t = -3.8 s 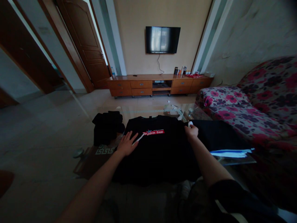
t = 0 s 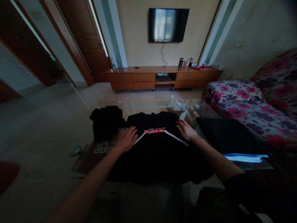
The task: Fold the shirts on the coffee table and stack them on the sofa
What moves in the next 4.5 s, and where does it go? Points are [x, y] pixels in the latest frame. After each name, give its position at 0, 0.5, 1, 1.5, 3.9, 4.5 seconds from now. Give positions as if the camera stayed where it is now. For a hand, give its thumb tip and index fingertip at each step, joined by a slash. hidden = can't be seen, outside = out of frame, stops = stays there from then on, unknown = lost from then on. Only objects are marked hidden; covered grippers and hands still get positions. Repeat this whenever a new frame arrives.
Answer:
left hand: [137, 135]/[137, 130] [135, 145]/[135, 134] [138, 132]/[137, 124] [132, 133]/[132, 126] [115, 159]/[117, 152] [111, 168]/[112, 162]
right hand: [177, 126]/[175, 123] [177, 138]/[176, 130] [173, 127]/[174, 121] [179, 126]/[179, 117] unknown

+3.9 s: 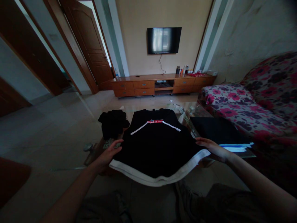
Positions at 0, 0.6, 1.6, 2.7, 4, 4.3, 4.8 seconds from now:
black T-shirt with red print and white trim: [157, 146] [156, 142] [156, 138] [156, 143] [156, 139] stops
left hand: [123, 147]/[124, 144] [120, 155]/[121, 151] unknown

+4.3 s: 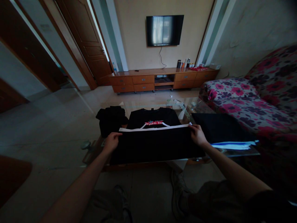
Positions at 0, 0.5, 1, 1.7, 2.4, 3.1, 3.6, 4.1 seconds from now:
left hand: [118, 135]/[122, 135] [120, 136]/[123, 132] [126, 137]/[126, 131] [149, 140]/[148, 131] [133, 136]/[128, 129] [152, 146]/[153, 136] [138, 147]/[133, 136] [129, 149]/[124, 140]
right hand: [192, 132]/[188, 126] [190, 132]/[188, 123] [186, 133]/[185, 123] [151, 135]/[154, 127] [174, 132]/[179, 124] [151, 142]/[153, 133] [171, 141]/[176, 132] [181, 141]/[186, 133]

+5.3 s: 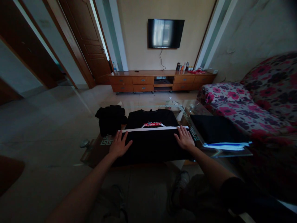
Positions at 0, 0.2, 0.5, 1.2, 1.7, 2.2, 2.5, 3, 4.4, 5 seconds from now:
black T-shirt with red print and white trim: [154, 137] [154, 137] [154, 137] [154, 137] [153, 134] [152, 135] [153, 133] [155, 134] [155, 143] [155, 144]
left hand: [131, 141]/[126, 132] [129, 141]/[122, 132] [129, 136]/[123, 130] [133, 120]/[131, 118] [133, 116]/[131, 113] [133, 114]/[133, 113] [133, 112]/[131, 108] [128, 118]/[128, 118] [125, 154]/[128, 153] [140, 143]/[135, 128]
right hand: [175, 134]/[179, 127] [177, 134]/[181, 128] [177, 130]/[183, 126] [173, 118]/[176, 116] [173, 114]/[173, 111] [170, 112]/[169, 111] [170, 110]/[170, 107] [180, 112]/[179, 111] [186, 149]/[184, 149] [171, 140]/[171, 129]

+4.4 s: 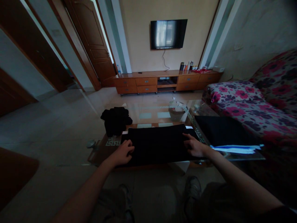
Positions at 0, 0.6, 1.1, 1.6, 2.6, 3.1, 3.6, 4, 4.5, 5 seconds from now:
left hand: [129, 155]/[131, 154] [143, 144]/[138, 130] [146, 136]/[142, 130] [155, 134]/[155, 127] [128, 139]/[124, 144] [130, 142]/[126, 148] [131, 147]/[125, 151] [131, 151]/[127, 149] [146, 141]/[143, 133] [154, 144]/[152, 133]
right hand: [190, 151]/[188, 151] [175, 141]/[175, 130] [170, 133]/[173, 128] [154, 132]/[155, 125] [183, 135]/[189, 132] [185, 136]/[188, 141] unknown

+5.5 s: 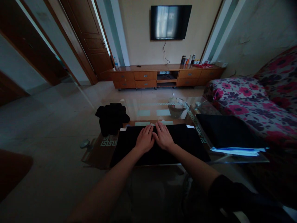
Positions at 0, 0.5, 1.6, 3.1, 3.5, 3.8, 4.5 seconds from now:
left hand: [153, 137]/[153, 127] [151, 135]/[148, 125] [146, 141]/[147, 133] [154, 136]/[154, 127] [136, 133]/[131, 125] [133, 133]/[129, 125] [127, 135]/[117, 134]
right hand: [154, 134]/[156, 125] [158, 133]/[161, 125] [170, 136]/[170, 128] [155, 135]/[158, 127] [178, 131]/[181, 123] [179, 129]/[183, 123] [176, 132]/[180, 123]

